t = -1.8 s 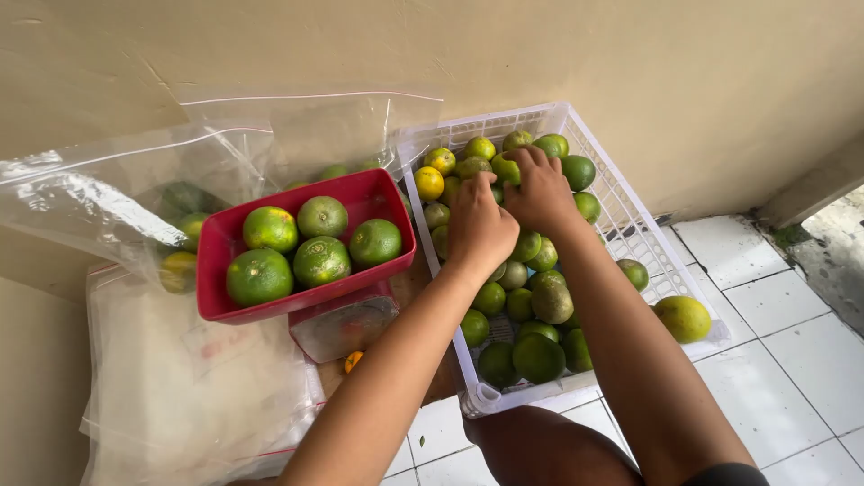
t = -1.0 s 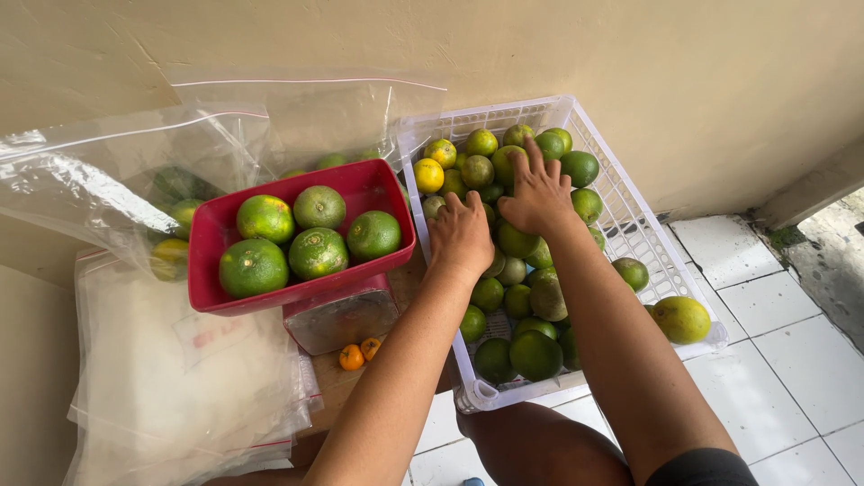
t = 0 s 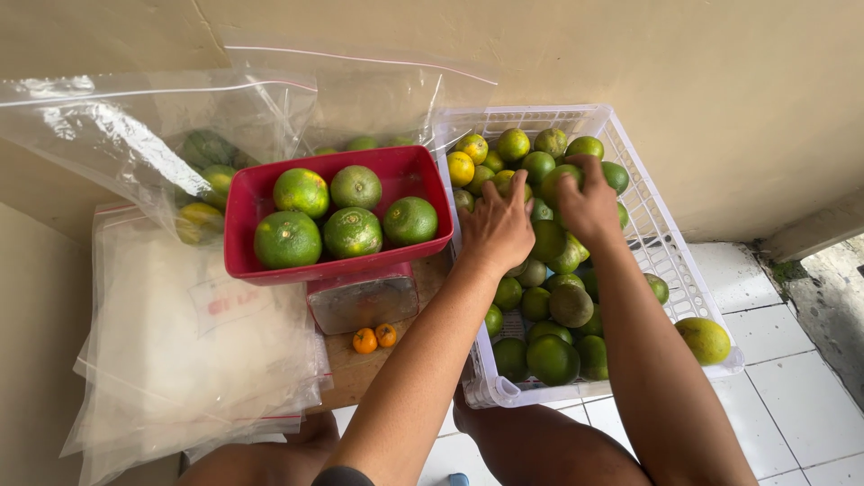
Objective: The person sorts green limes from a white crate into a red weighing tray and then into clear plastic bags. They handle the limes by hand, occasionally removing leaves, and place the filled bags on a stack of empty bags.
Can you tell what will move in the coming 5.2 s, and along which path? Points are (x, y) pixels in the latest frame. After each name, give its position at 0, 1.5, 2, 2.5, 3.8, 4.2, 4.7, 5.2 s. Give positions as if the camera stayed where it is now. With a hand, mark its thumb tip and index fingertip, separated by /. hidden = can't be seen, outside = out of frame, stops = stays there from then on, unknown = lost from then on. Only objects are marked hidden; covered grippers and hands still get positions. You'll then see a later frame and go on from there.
green lime: (547, 240) (547, 240) (541, 233) (546, 222) (557, 192) (553, 192) (545, 186) (542, 183)
green lime: (562, 184) (571, 215) hidden hidden hidden hidden hidden hidden
left hand: (529, 203)/(519, 178) (523, 199)/(498, 163) (512, 225)/(502, 186) (516, 209)/(501, 182) (523, 202)/(500, 182) (520, 212)/(519, 173) (550, 179)/(534, 167) (522, 171)/(544, 146)
right hand: (562, 177)/(565, 159) (567, 232)/(560, 208) (532, 270)/(557, 236) (526, 246)/(541, 202) (569, 164)/(549, 175) (576, 165)/(548, 172) (520, 213)/(543, 160) (536, 180)/(541, 160)

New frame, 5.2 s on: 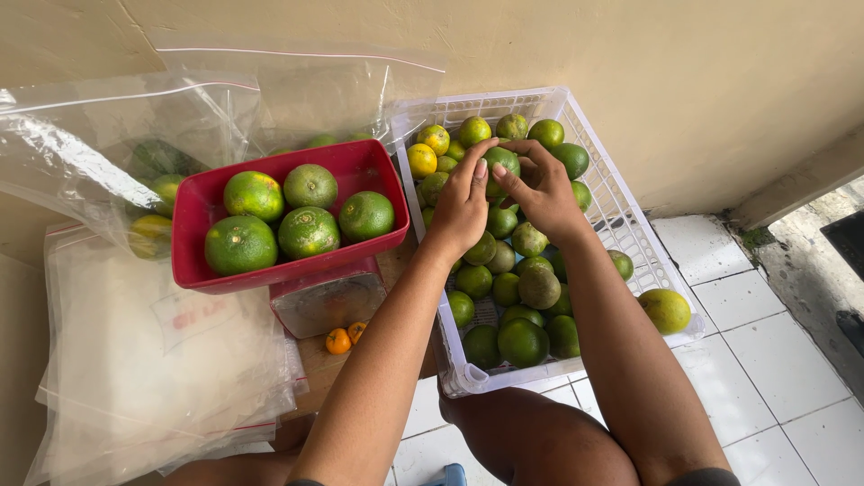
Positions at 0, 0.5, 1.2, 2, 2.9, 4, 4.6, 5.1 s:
green lime: (498, 170) (492, 170) (489, 173) (500, 170) (391, 136) (357, 170) stops
left hand: (478, 159)/(499, 132) (492, 170)/(486, 146) (465, 156)/(468, 162) (486, 160)/(505, 135) (342, 144)/(343, 143) (333, 198)/(335, 184) (343, 205)/(347, 191) (404, 205)/(400, 175)
right hand: (494, 167)/(498, 147) (509, 155)/(494, 137) (502, 174)/(509, 165) (506, 159)/(504, 147) (384, 132)/(405, 110) (351, 165)/(358, 162) (357, 159)/(362, 157) (404, 159)/(408, 168)

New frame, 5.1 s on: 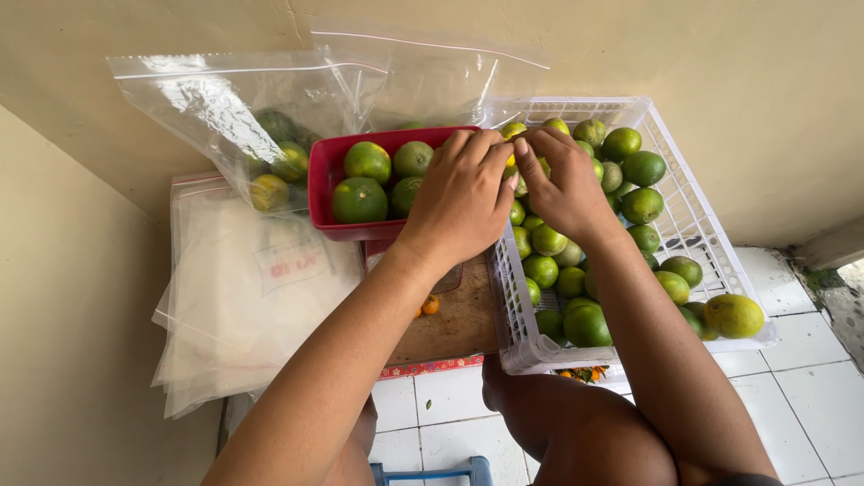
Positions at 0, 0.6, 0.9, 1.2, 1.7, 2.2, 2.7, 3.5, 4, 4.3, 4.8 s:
clear zip plastic bag: (257, 288) (257, 288) (257, 288) (257, 288) (257, 288) (257, 288) (257, 288) (287, 304) (284, 319) stops
left hand: (512, 180)/(510, 154) (565, 241)/(574, 202) (559, 258)/(557, 216) (561, 264)/(551, 239) (575, 276)/(595, 243) (296, 172)/(282, 140) (263, 315)/(252, 278) (300, 340)/(285, 288) (273, 291)/(285, 290) (261, 313)/(281, 281) (261, 277)/(269, 286)
right hand: (517, 140)/(512, 150) (576, 182)/(577, 171) (568, 207)/(570, 180) (561, 219)/(571, 171) (573, 184)/(571, 159) (399, 180)/(388, 151) (276, 305)/(265, 281) (321, 352)/(320, 331) (319, 273)/(319, 277) (320, 282)/(314, 271) (312, 287)/(305, 274)

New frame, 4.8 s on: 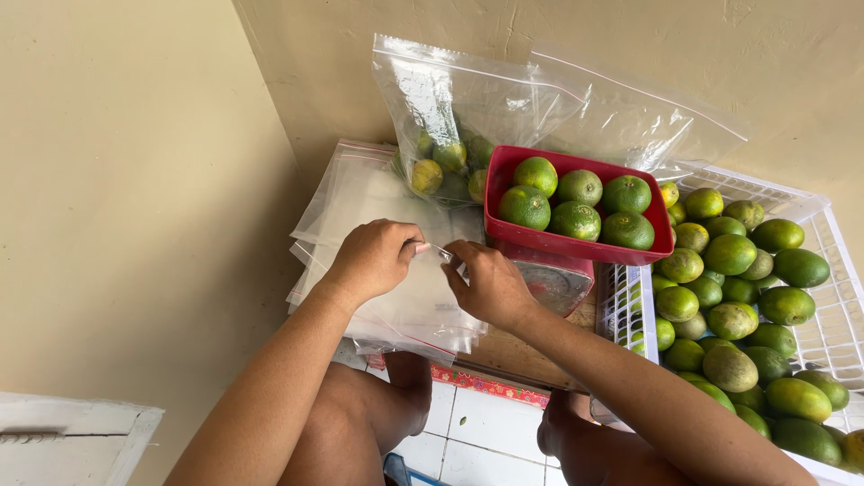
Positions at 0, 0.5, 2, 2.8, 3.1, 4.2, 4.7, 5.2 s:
clear zip plastic bag: (416, 294) (398, 293) (416, 213) (405, 203) (407, 188) (456, 257) (353, 224) (377, 251)
left hand: (415, 245)/(417, 256) (392, 255)/(397, 258) (430, 145)/(419, 108) (417, 81)/(426, 114) (405, 79)/(417, 102) (495, 174)/(458, 113) (348, 81)/(351, 85) (296, 177)/(294, 140)
right hand: (451, 270)/(446, 256) (405, 246)/(405, 234) (468, 143)/(463, 148) (463, 104)/(460, 118) (504, 89)/(492, 97) (475, 116)/(485, 117) (441, 172)/(438, 113) (411, 167)/(417, 178)

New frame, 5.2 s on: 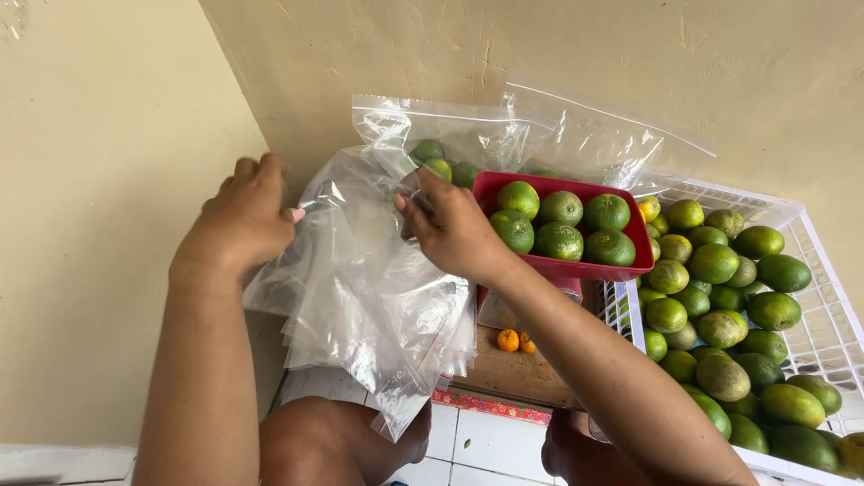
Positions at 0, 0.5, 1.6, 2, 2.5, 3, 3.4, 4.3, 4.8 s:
yellow-green lime: (517, 200) (517, 200) (517, 200) (517, 200) (517, 200) (517, 200) (517, 200) (517, 200) (530, 158)
clear zip plastic bag: (367, 283) (371, 300) (416, 283) (435, 283) (432, 239) (427, 209) (429, 215) (448, 241) (457, 243)
left hand: (285, 216)/(283, 180) (283, 180)/(297, 172) (425, 239)/(432, 245) (439, 213)/(434, 234) (394, 173)/(389, 199) (373, 211)/(366, 189) (359, 185)/(365, 193) (412, 200)/(417, 187) (423, 200)/(433, 189)
right hand: (396, 202)/(402, 212) (397, 289)/(394, 273) (440, 190)/(478, 150) (414, 239)/(437, 193) (454, 227)/(448, 224) (490, 193)/(491, 167) (495, 201)/(481, 205) (493, 196)/(530, 181) (521, 151)/(522, 130)

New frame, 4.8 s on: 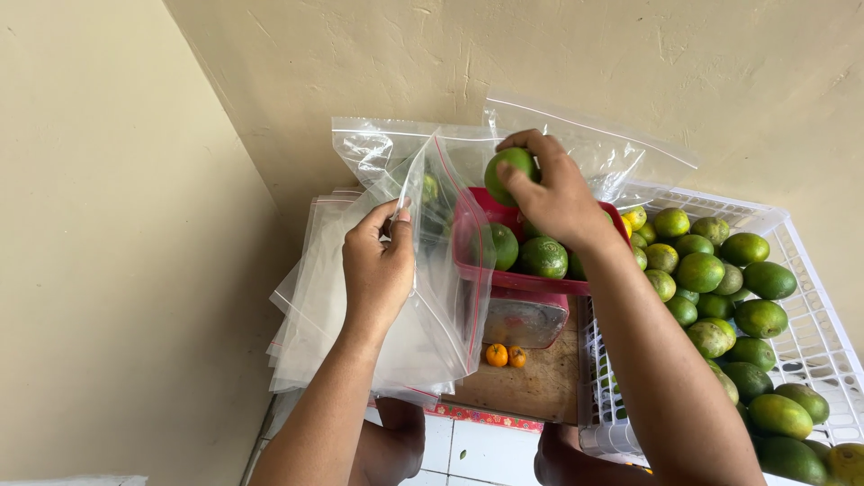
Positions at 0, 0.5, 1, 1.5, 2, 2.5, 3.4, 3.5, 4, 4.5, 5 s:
yellow-green lime: (510, 175) (438, 226) (424, 248) hidden hidden hidden hidden hidden hidden hidden hidden
large green lime: (494, 247) (494, 247) (494, 247) (494, 247) (495, 246) (524, 191) (405, 255) (395, 272) hidden hidden hidden
clear zip plastic bag: (439, 263) (425, 282) (428, 282) (429, 262) (431, 263) (435, 264) (415, 288) (406, 282) (398, 271) (427, 272) (432, 272)
left hand: (402, 221)/(413, 209) (389, 223)/(403, 211) (388, 220)/(401, 212) (385, 212)/(402, 207) (388, 211)/(402, 206) (395, 212)/(408, 204) (377, 203)/(388, 192) (370, 210)/(382, 198) (361, 204)/(377, 197) (387, 208)/(398, 197) (399, 212)/(412, 202)
right hand: (501, 169)/(502, 147) (437, 262)/(431, 204) (446, 238)/(444, 207) (482, 196)/(477, 189) (496, 272)/(481, 233) (502, 230)/(523, 163) (416, 284)/(403, 232) (410, 278)/(390, 260) (409, 287)/(391, 273) (524, 240)/(557, 217) (503, 239)/(535, 203)

